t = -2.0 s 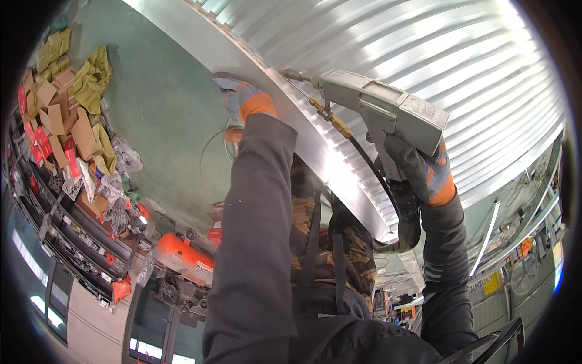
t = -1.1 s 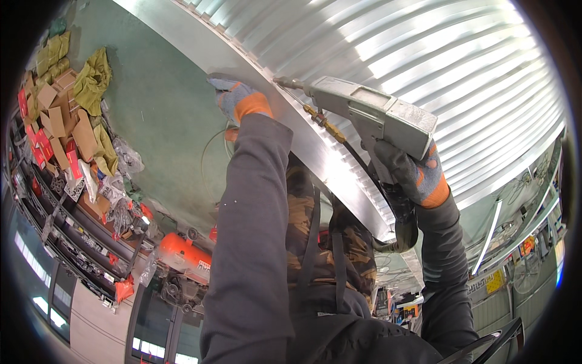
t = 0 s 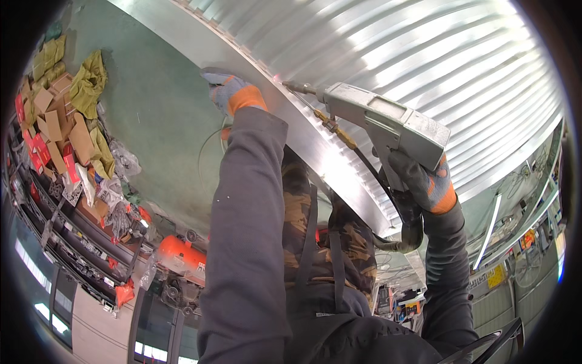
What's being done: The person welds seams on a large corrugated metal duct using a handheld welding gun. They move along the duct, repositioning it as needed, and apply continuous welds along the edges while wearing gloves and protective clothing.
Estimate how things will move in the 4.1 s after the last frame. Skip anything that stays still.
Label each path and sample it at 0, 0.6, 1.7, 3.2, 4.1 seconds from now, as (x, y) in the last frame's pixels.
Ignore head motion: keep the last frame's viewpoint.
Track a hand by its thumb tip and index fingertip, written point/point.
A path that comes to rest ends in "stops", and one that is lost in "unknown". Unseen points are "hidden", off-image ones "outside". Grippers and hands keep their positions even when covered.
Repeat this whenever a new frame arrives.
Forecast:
gray handheld laser welding gun with cable: (387, 121) (385, 128) (387, 135) (390, 149) (398, 168)
left hand: (223, 121)/(230, 101) (230, 103)/(226, 97) (248, 106)/(243, 104) (247, 107)/(239, 102) (228, 100)/(220, 95)
right hand: (396, 160)/(391, 135) (403, 162)/(391, 138) (399, 174)/(394, 146) (420, 180)/(399, 160) (433, 200)/(405, 176)

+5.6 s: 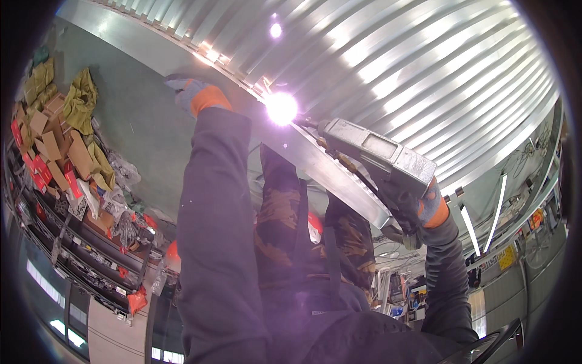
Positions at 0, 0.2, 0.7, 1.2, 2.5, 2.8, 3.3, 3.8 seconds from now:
gray handheld laser welding gun with cable: (379, 155) (380, 159) (389, 165) (386, 166) (389, 171) (391, 176) (397, 182) (395, 180)
left hand: (203, 105)/(193, 96) (206, 107)/(195, 95) (196, 101)/(186, 82) (196, 97)/(184, 84) (203, 102)/(195, 100) (203, 106)/(189, 90) (198, 96)/(185, 82) (194, 94)/(185, 83)
right hand: (423, 192)/(393, 165) (421, 189)/(394, 170) (419, 200)/(397, 177) (417, 199)/(395, 175) (431, 208)/(400, 181) (429, 213)/(407, 190) (427, 211)/(409, 191) (429, 213)/(406, 186)

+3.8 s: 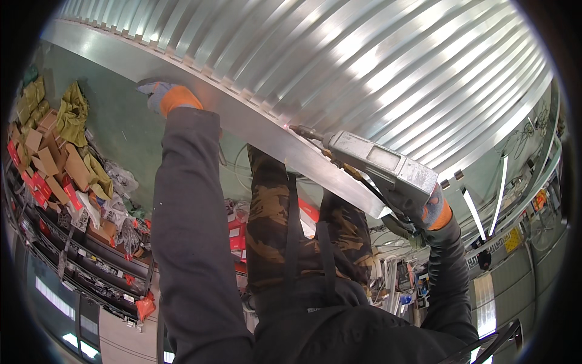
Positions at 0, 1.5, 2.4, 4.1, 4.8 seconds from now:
gray handheld laser welding gun with cable: (383, 167) (391, 179) (390, 180) (448, 246) (446, 265)
left hand: (175, 97)/(166, 87) (177, 104)/(168, 99) (188, 114)/(173, 105) (390, 284)/(394, 262) (421, 323)/(415, 315)
right hand: (423, 201)/(396, 172) (426, 207)/(400, 184) (428, 213)/(404, 185) (439, 274)/(438, 257) (444, 286)/(446, 272)

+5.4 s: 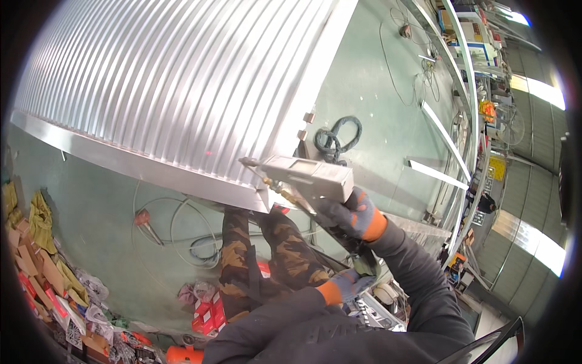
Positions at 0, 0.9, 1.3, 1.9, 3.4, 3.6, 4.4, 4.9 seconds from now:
gray handheld laser welding gun with cable: (307, 177) (338, 162) (262, 228) (220, 209) (221, 192) stops
left hand: (372, 283)/(374, 276) (361, 291)/(358, 280) (218, 297)/(217, 284) (143, 158)/(148, 134) stops
right hand: (329, 209)/(319, 188) (356, 196)/(346, 180) (257, 266)/(270, 239) (208, 238)/(229, 223) (210, 219)/(225, 207) (207, 224)/(226, 209) (202, 224)/(220, 213) (200, 221)/(219, 216)

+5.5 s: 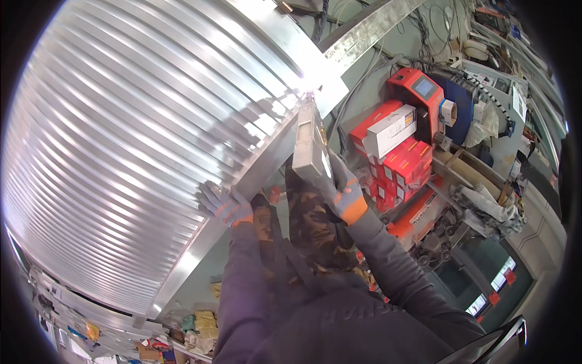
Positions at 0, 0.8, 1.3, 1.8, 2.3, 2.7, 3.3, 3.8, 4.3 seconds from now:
gray handheld laser welding gun with cable: (310, 141) (414, 200) (458, 163) (476, 137) (489, 111) (492, 96) hidden hidden hidden
left hand: (231, 188)/(208, 181) (217, 223)/(201, 216) (301, 208)/(290, 199) (289, 132)/(268, 133) (278, 154)/(266, 157) (325, 147)/(310, 148) (384, 163)/(374, 165) (412, 154)/(405, 151) (423, 116)/(412, 117)
right hand: (319, 181)/(324, 152) (417, 231)/(421, 199) (455, 187)/(450, 173) (476, 165)/(471, 148) (493, 138)/(483, 124) (491, 113)/(484, 109) unknown

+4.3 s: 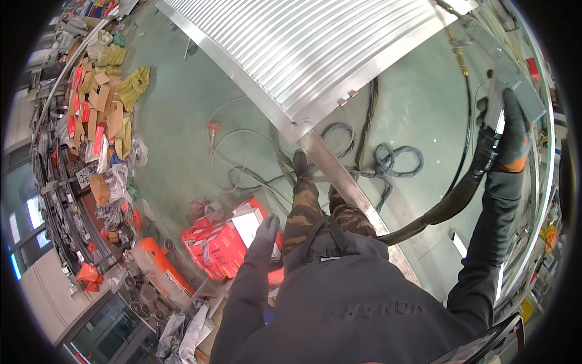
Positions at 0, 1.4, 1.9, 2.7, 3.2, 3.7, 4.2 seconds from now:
gray handheld laser welding gun with cable: (509, 82) (275, 58) (276, 58) (276, 59) (279, 61) (283, 64) (282, 65)
left hand: (280, 217)/(278, 213) (283, 127)/(282, 129) stops
right hand: (504, 108)/(503, 85) (277, 62)/(279, 64) (279, 62)/(281, 64) (277, 62)/(280, 65) (281, 65)/(283, 66) (286, 69)/(286, 69) (285, 69)/(286, 70)

